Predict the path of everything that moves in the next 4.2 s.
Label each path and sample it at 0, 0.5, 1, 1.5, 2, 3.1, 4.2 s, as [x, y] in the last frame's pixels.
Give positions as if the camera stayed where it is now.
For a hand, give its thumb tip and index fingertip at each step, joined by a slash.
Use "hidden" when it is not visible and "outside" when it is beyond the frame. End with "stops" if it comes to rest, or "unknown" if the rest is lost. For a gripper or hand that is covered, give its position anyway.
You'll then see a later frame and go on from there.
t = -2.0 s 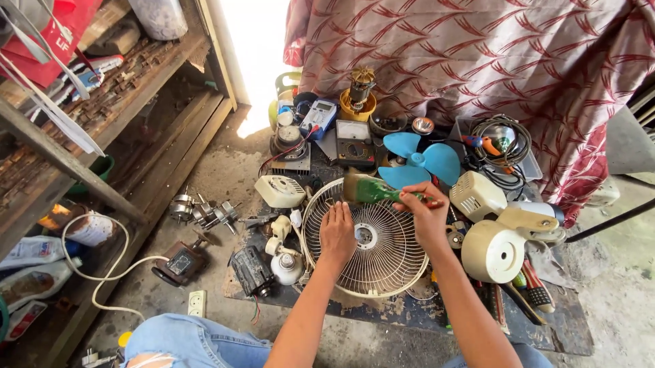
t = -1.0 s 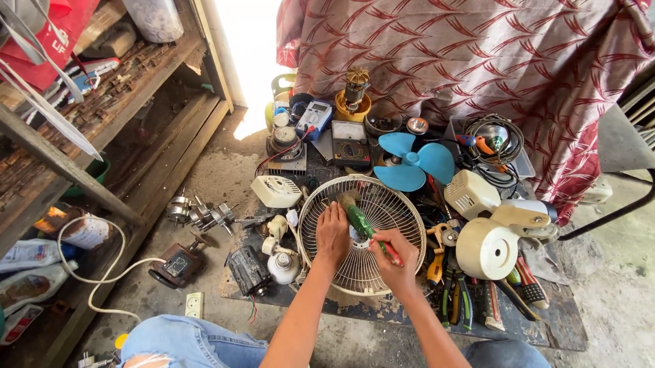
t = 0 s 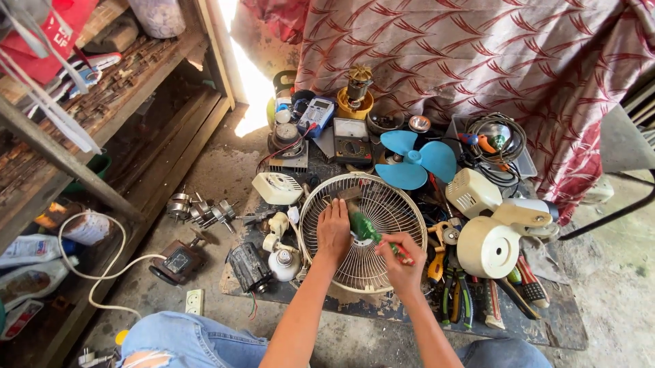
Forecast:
green paintbrush with red handle tip: [372, 233] [376, 228] [374, 231] [374, 232] [372, 230] [371, 223] [372, 206]
right hand: [382, 242]/[380, 239] [389, 238]/[388, 235] [383, 239]/[382, 236] [382, 241]/[381, 239] [379, 241]/[379, 239] [380, 235]/[379, 233] [378, 217]/[376, 215]

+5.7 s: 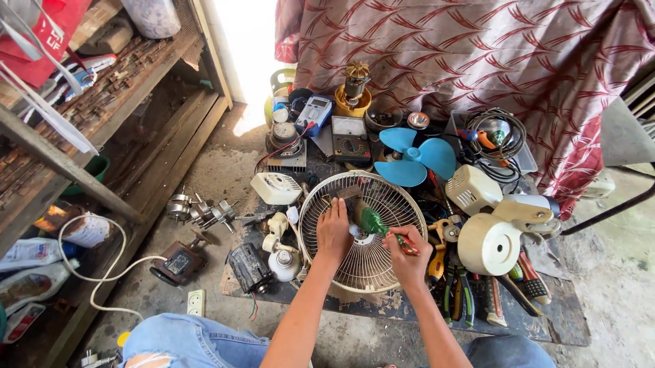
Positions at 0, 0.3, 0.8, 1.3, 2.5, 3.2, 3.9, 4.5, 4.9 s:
green paintbrush with red handle tip: [380, 226] [377, 217] [383, 210] [379, 219] [382, 209] [377, 212] [376, 222] stops
left hand: [341, 227]/[340, 200] [343, 228]/[343, 200] [344, 228]/[343, 201] [344, 230]/[342, 200] [343, 231]/[342, 199] [342, 233]/[341, 201] [341, 232]/[341, 201] [337, 226]/[326, 198] [336, 225]/[332, 199]
right hand: [390, 235]/[388, 232] [385, 228]/[385, 226] [394, 223]/[393, 221] [391, 228]/[389, 226] [395, 220]/[393, 217] [388, 223]/[387, 219] [386, 235]/[384, 233] [392, 230]/[391, 228] [393, 230]/[393, 228]

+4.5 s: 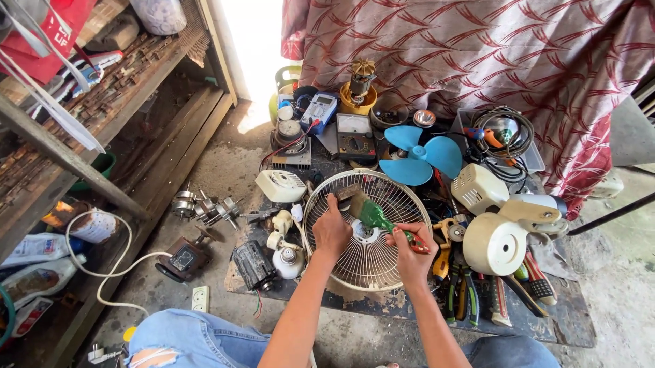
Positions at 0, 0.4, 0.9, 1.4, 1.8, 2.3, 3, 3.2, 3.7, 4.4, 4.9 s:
green paintbrush with red handle tip: [382, 221] [384, 220] [370, 230] [387, 217] [386, 219] [380, 222] [382, 216] [382, 225] [414, 239] [387, 215] [374, 218]
small dark transformer with yellow coil: [347, 195] [350, 196] [350, 195] [351, 195] [351, 195] [352, 194] [351, 194] [352, 195] [362, 202] [349, 201] [346, 198]
left hand: [341, 225]/[331, 197] [340, 224]/[336, 198] [343, 223]/[340, 199] [339, 224]/[337, 200] [340, 225]/[338, 202] [339, 223]/[338, 202] [338, 224]/[337, 202] [338, 220]/[338, 197] [354, 217]/[361, 194] [352, 236]/[355, 207] [355, 238]/[356, 209]
right hand: [397, 230]/[396, 227] [398, 229]/[397, 228] [379, 236]/[378, 232] [398, 224]/[399, 222] [401, 222]/[402, 218] [396, 226]/[396, 223] [395, 225]/[392, 220] [393, 231]/[393, 228] [429, 251]/[428, 248] [388, 227]/[392, 224] [378, 238]/[375, 236]

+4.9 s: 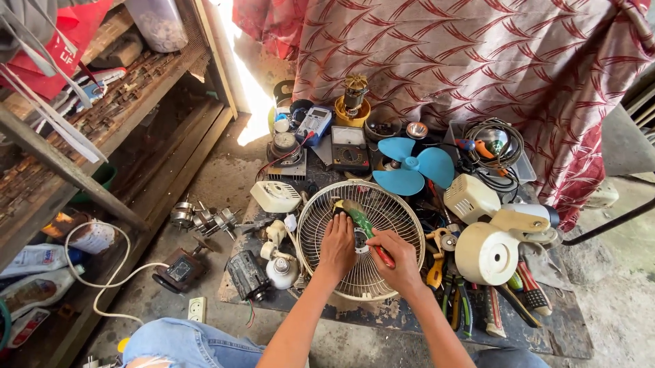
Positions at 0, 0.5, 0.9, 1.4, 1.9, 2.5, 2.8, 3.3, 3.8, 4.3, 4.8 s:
green paintbrush with red handle tip: [365, 228] [368, 231] [373, 221] [364, 197] [362, 206] [381, 200] [381, 208] [375, 214] [384, 225] [378, 234] [381, 231]
left hand: [349, 249]/[350, 219] [349, 247]/[350, 219] [351, 251]/[350, 219] [352, 242]/[352, 220] [354, 240]/[352, 219] [354, 239]/[353, 220] [353, 241]/[352, 220] [353, 242]/[352, 220] [348, 245]/[351, 219] [335, 237]/[327, 214] [334, 244]/[333, 219]
right hand: [370, 248]/[366, 246] [373, 251]/[367, 250] [382, 233]/[377, 232] [374, 203]/[376, 200] [369, 213]/[369, 208] [387, 209]/[388, 203] [389, 215]/[388, 208] [383, 224]/[382, 219] [395, 230]/[393, 224] [389, 240]/[390, 238] [395, 241]/[395, 239]

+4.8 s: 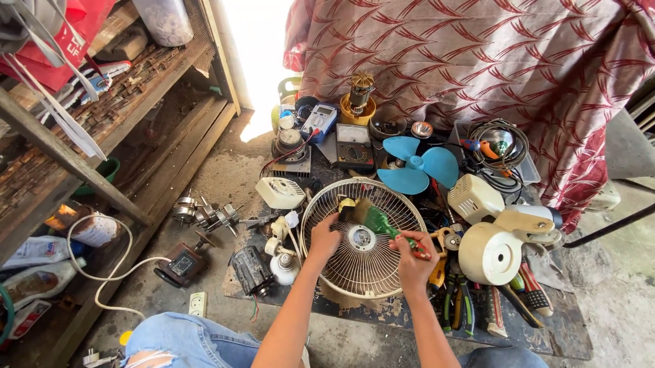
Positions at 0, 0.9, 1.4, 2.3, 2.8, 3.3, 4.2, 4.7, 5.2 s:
green paintbrush with red handle tip: [386, 227] [390, 228] [389, 234] [384, 228] [393, 222] [387, 225] [388, 227] [392, 226] [394, 240]
left hand: [339, 240]/[338, 215] [347, 235]/[342, 218] [349, 236]/[338, 217] [346, 239]/[339, 219] [346, 239]/[339, 219] [347, 240]/[340, 220] [348, 241]/[339, 220] [348, 239]/[340, 221] [341, 199]/[338, 211]
right hand: [400, 237]/[400, 235] [396, 238]/[395, 234] [395, 248]/[396, 247] [392, 238]/[393, 239] [405, 233]/[407, 232] [399, 236]/[400, 236] [401, 236]/[401, 235] [403, 237]/[403, 234] [399, 251]/[401, 246]

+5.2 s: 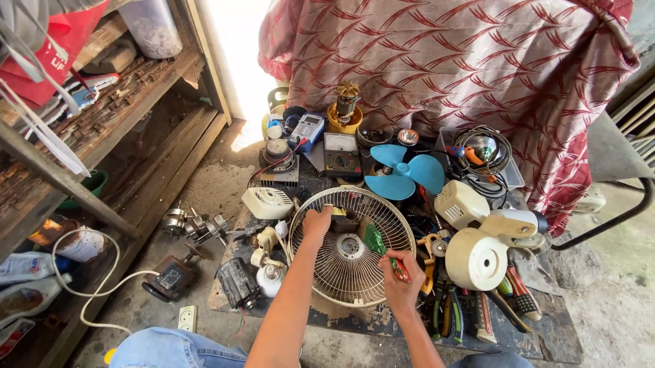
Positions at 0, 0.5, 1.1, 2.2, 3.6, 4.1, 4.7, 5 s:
green paintbrush with red handle tip: [380, 247] [385, 250] [389, 246] [361, 222] [368, 222] [368, 230] [365, 223] [372, 223]
small dark transformer with yellow coil: [342, 220] [346, 221] [329, 215] stops
left hand: [328, 206]/[325, 219] [344, 224]/[325, 204] [335, 230]/[320, 207] [328, 232]/[314, 205] stops
right hand: [385, 258]/[386, 253] [389, 262]/[391, 260] [397, 259]/[398, 255] [369, 232]/[372, 231] [372, 233]/[372, 233] [376, 238]/[375, 235] [369, 235]/[371, 233] [382, 233]/[381, 229]

